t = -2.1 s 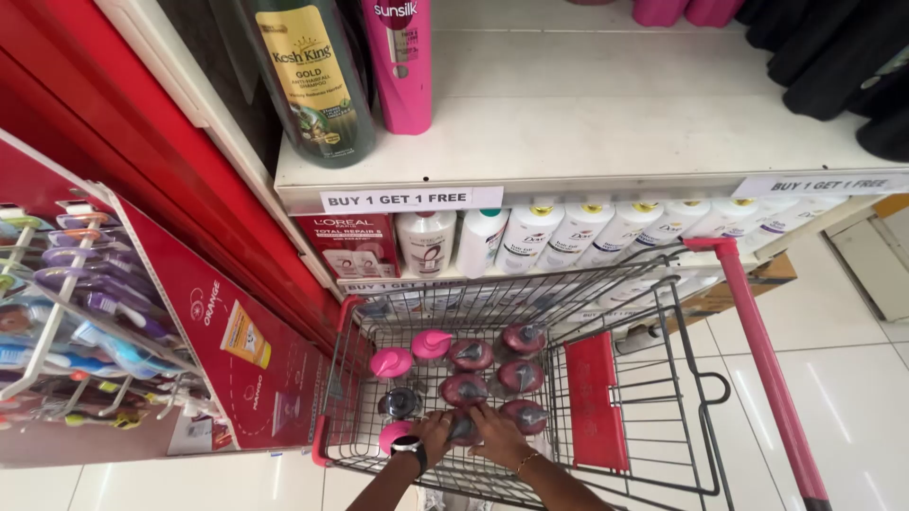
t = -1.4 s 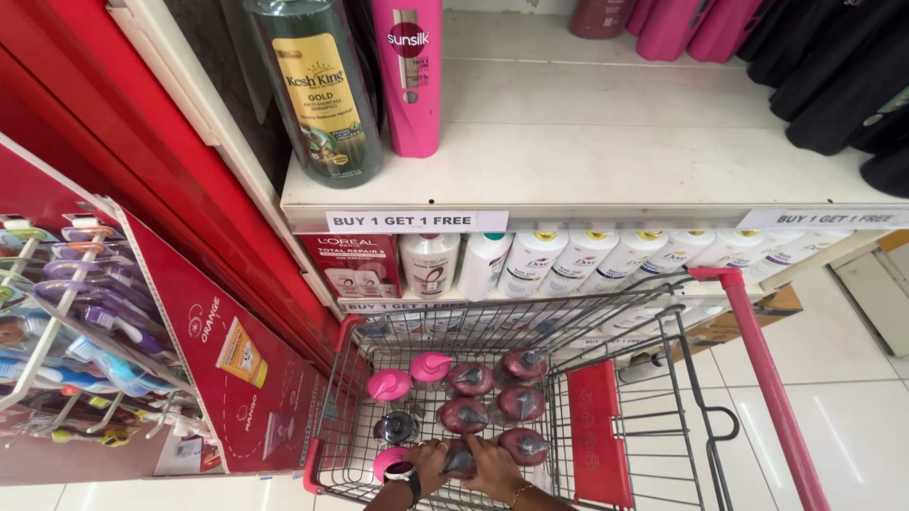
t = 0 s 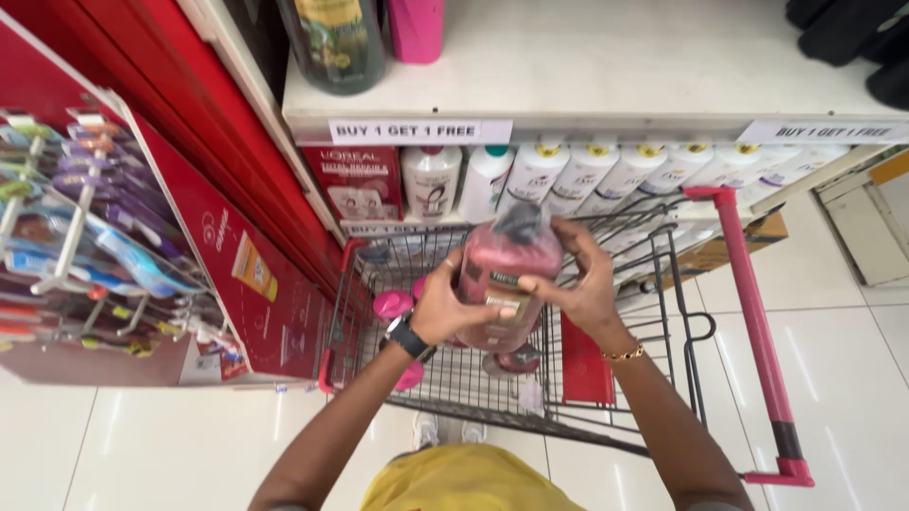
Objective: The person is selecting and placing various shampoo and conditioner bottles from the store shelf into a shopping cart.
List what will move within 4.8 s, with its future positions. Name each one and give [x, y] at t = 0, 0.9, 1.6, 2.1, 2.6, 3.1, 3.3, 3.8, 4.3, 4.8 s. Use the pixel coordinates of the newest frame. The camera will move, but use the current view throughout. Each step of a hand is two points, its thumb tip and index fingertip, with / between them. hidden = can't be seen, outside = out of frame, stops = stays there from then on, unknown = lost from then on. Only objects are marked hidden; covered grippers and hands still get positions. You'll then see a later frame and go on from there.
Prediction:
maroon TRESemme pump bottle: [506, 280] [620, 232] outside outside outside outside outside outside outside outside
left hand: [504, 313]/[487, 250] [573, 275]/[542, 200] [683, 132]/[643, 1] [563, 262]/[561, 230] [517, 280]/[516, 255] outside outside outside [628, 70]/outside [531, 267]/[536, 217]
right hand: [525, 283]/[547, 222] [513, 287]/[632, 224] [624, 97]/[824, 1] [640, 25]/outside outside outside outside outside [646, 8]/outside [551, 247]/[573, 221]

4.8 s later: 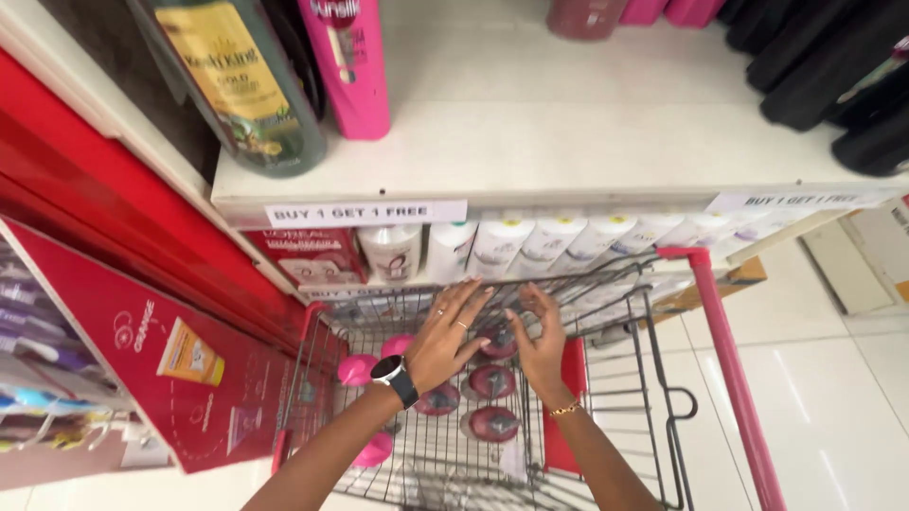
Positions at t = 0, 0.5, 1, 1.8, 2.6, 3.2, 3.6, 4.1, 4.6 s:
maroon TRESemme pump bottle: [491, 423] [491, 423] [491, 423] [481, 412] [481, 417] [487, 388] [499, 374] [545, 285] [595, 187]
left hand: [486, 342]/[489, 289] [478, 401]/[480, 350] [474, 430]/[479, 379] [467, 441]/[475, 389] [481, 448]/[477, 387] [483, 431]/[472, 375] [496, 423]/[483, 357] [548, 357]/[532, 266] [616, 252]/[593, 147]
right hand: [509, 315]/[532, 287] [501, 378]/[521, 350] [488, 425]/[499, 381] [486, 429]/[480, 392] [488, 438]/[479, 390] [480, 444]/[499, 383] [489, 423]/[511, 362] [536, 353]/[590, 273] [587, 260]/[653, 164]

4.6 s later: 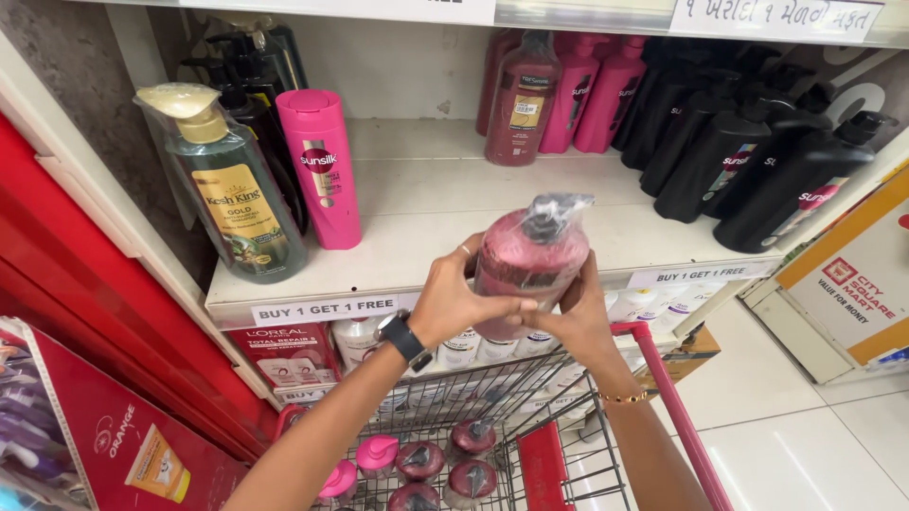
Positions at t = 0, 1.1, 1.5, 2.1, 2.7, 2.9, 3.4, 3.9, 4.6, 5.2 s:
maroon TRESemme pump bottle: [527, 264] [543, 179] [540, 154] [534, 126] [529, 111] [532, 108] [526, 104] [536, 100] [499, 135] [499, 135]
left hand: [528, 306]/[505, 232] [547, 201]/[525, 152] [543, 170]/[518, 129] [539, 140]/[509, 100] [533, 123]/[503, 80] [533, 120]/[504, 82] [531, 117]/[505, 90] [535, 145]/[506, 119] [463, 313]/[454, 258] [444, 457]/[438, 412]
right hand: [516, 318]/[554, 241] [531, 217]/[564, 159] [530, 190]/[558, 140] [524, 159]/[560, 108] [523, 145]/[562, 91] [524, 142]/[560, 89] [521, 140]/[557, 85] [537, 150]/[567, 101] [503, 296]/[508, 279] [489, 418]/[497, 401]

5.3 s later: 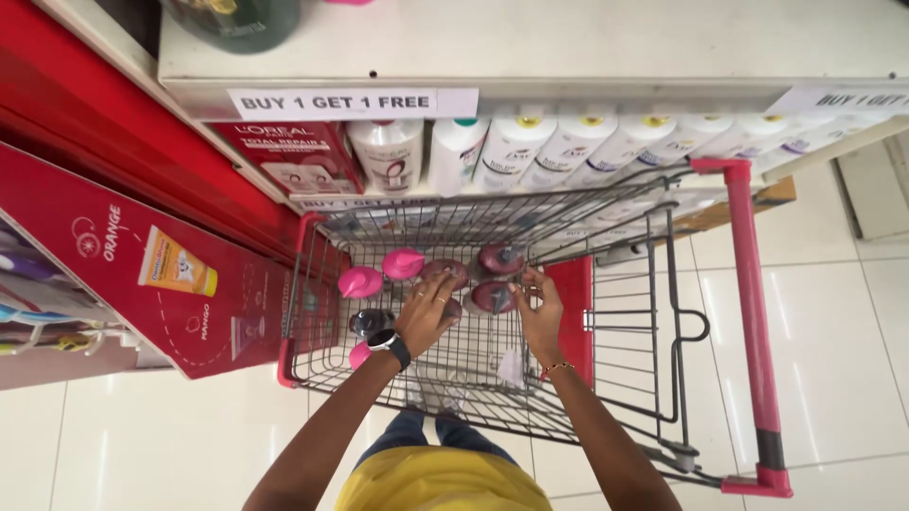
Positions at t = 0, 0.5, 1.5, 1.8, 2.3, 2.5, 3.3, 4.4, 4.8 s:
maroon TRESemme pump bottle: [493, 297] [493, 297] [476, 283] [492, 308] [492, 330] [490, 329] [559, 285] outside outside
left hand: [456, 320]/[455, 276] [447, 333]/[449, 293] [464, 352]/[471, 307] [476, 350]/[473, 294] [492, 359]/[478, 301] [491, 359]/[474, 304] [550, 328]/[516, 226] [718, 2]/outside outside
right hand: [513, 286]/[527, 272] [482, 306]/[506, 268] [482, 309]/[487, 272] [497, 330]/[500, 291] [499, 355]/[506, 301] [495, 363]/[511, 296] [532, 315]/[586, 242] [668, 38]/outside outside

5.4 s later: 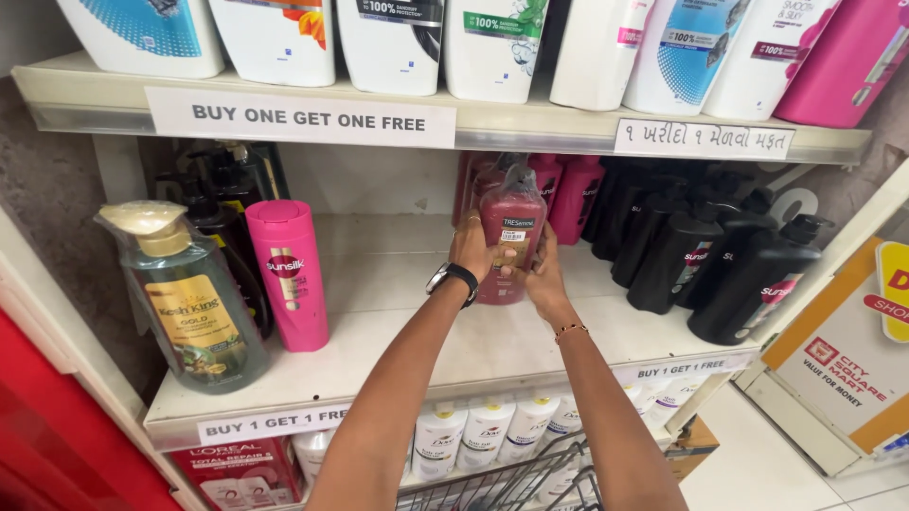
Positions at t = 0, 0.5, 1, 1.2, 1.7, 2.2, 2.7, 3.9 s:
maroon TRESemme pump bottle: [508, 236] [509, 232] [511, 231] [508, 231] [499, 208] stops
left hand: [510, 252]/[483, 221] [513, 250]/[481, 215] [518, 251]/[480, 212] [509, 275]/[467, 222] [421, 509]/[420, 475] outside outside outside
right hand: [502, 273]/[539, 218] [503, 269]/[542, 215] [508, 273]/[541, 217] [513, 268]/[556, 228] [485, 474]/[496, 449] outside outside outside

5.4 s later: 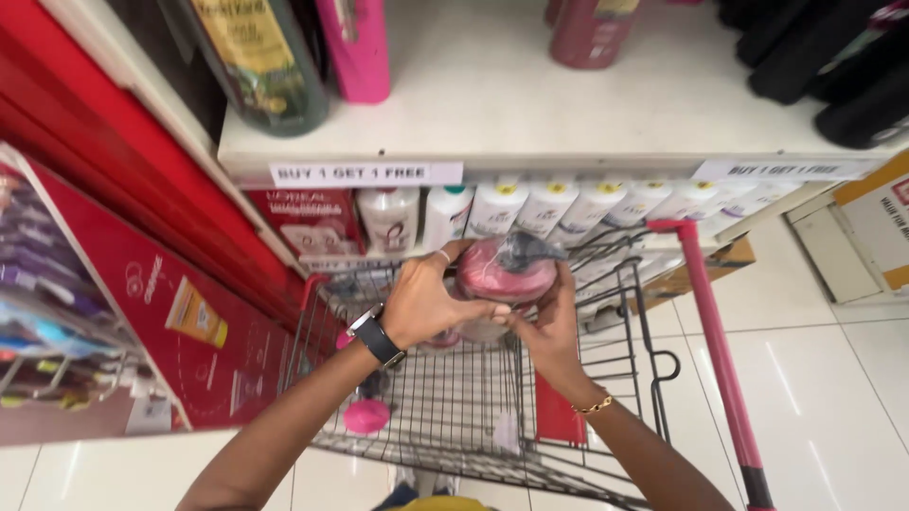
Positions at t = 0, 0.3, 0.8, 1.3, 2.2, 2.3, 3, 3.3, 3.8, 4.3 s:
maroon TRESemme pump bottle: [504, 277] [602, 172] [658, 38] [646, 0] outside outside [656, 7] [654, 12] [616, 65] [646, 45]
left hand: [501, 313]/[473, 240] [594, 204]/[555, 105] [656, 48]/outside [656, 3]/outside outside outside outside [654, 44]/outside [592, 101]/[559, 30] [640, 27]/outside
right hand: [505, 314]/[554, 257] [577, 210]/[670, 123] [632, 71]/outside [635, 30]/outside [643, 22]/outside [647, 15]/outside [647, 27]/outside [648, 35]/outside [646, 42]/outside [646, 45]/outside

